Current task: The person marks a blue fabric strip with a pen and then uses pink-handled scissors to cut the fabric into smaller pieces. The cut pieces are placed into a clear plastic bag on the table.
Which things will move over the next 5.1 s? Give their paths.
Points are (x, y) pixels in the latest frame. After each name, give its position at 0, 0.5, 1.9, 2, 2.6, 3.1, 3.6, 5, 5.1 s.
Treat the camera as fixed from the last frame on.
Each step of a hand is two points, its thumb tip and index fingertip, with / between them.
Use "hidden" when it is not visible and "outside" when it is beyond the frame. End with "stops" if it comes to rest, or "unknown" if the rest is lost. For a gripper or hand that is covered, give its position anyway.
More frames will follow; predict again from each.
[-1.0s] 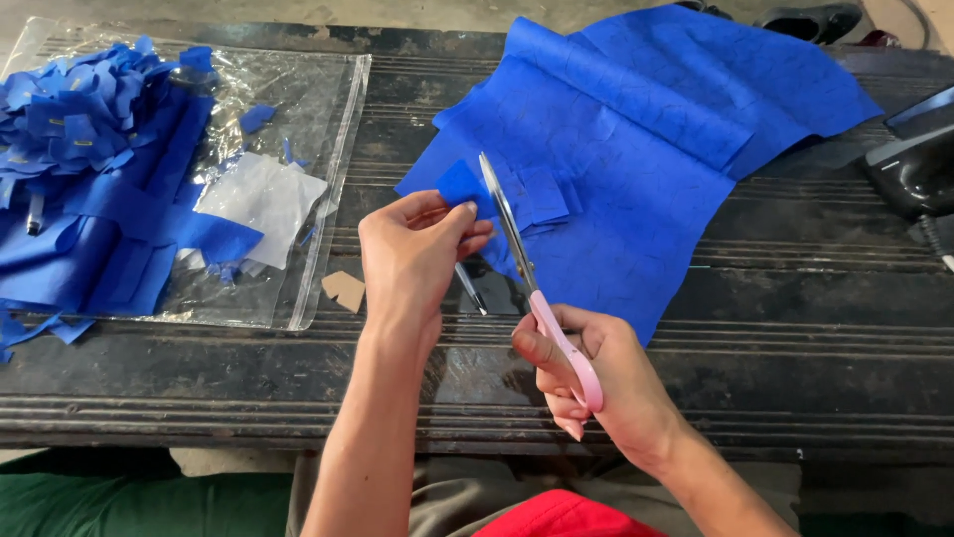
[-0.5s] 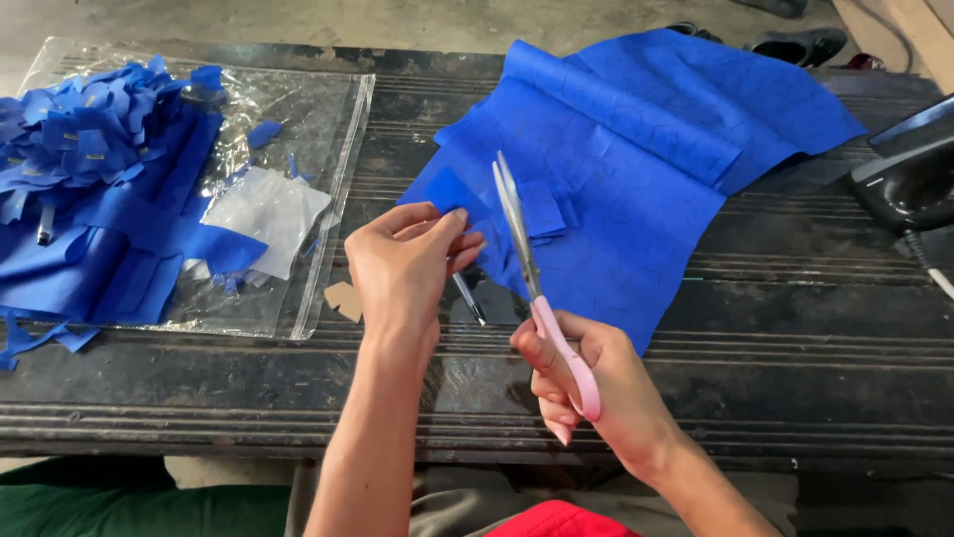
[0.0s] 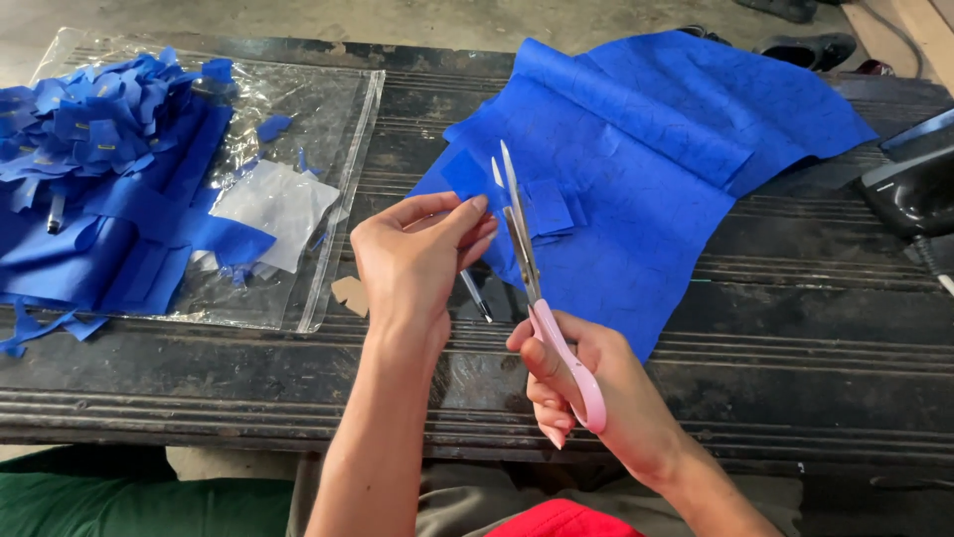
small blue fabric piece: (470, 179) (481, 183) (487, 188) (486, 188) (472, 189) (479, 181) (502, 193) (496, 203) (495, 203)
left hand: (485, 196)/(467, 201) (497, 201)/(477, 203) (503, 207)/(484, 211) (502, 208)/(484, 212) (485, 209)/(469, 211) (469, 195)/(470, 191) (503, 206)/(489, 204) (504, 208)/(493, 209) (503, 211)/(492, 211)
right hand: (520, 341)/(514, 355) (535, 338)/(519, 355) (534, 333)/(538, 363) (533, 333)/(540, 365) (528, 330)/(542, 359) (542, 337)/(524, 359) (540, 341)/(534, 362) (536, 338)/(550, 368) (533, 338)/(548, 367)

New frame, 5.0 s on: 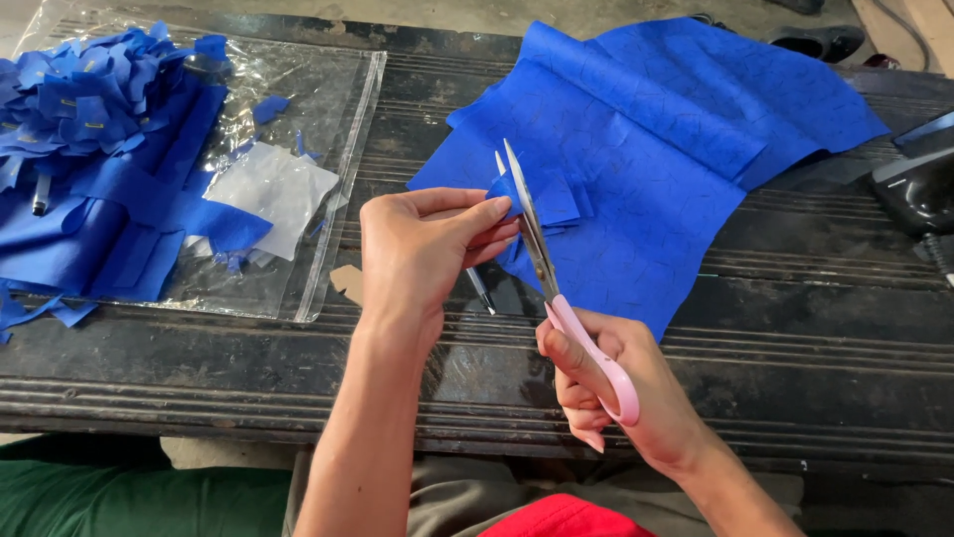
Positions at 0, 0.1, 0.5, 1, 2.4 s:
small blue fabric piece: (502, 192) (501, 192) (485, 181) (496, 194) (500, 200)
left hand: (511, 198)/(499, 199) (509, 201)/(498, 200) (476, 180)/(474, 174) (498, 190)/(493, 179) (505, 191)/(498, 190)

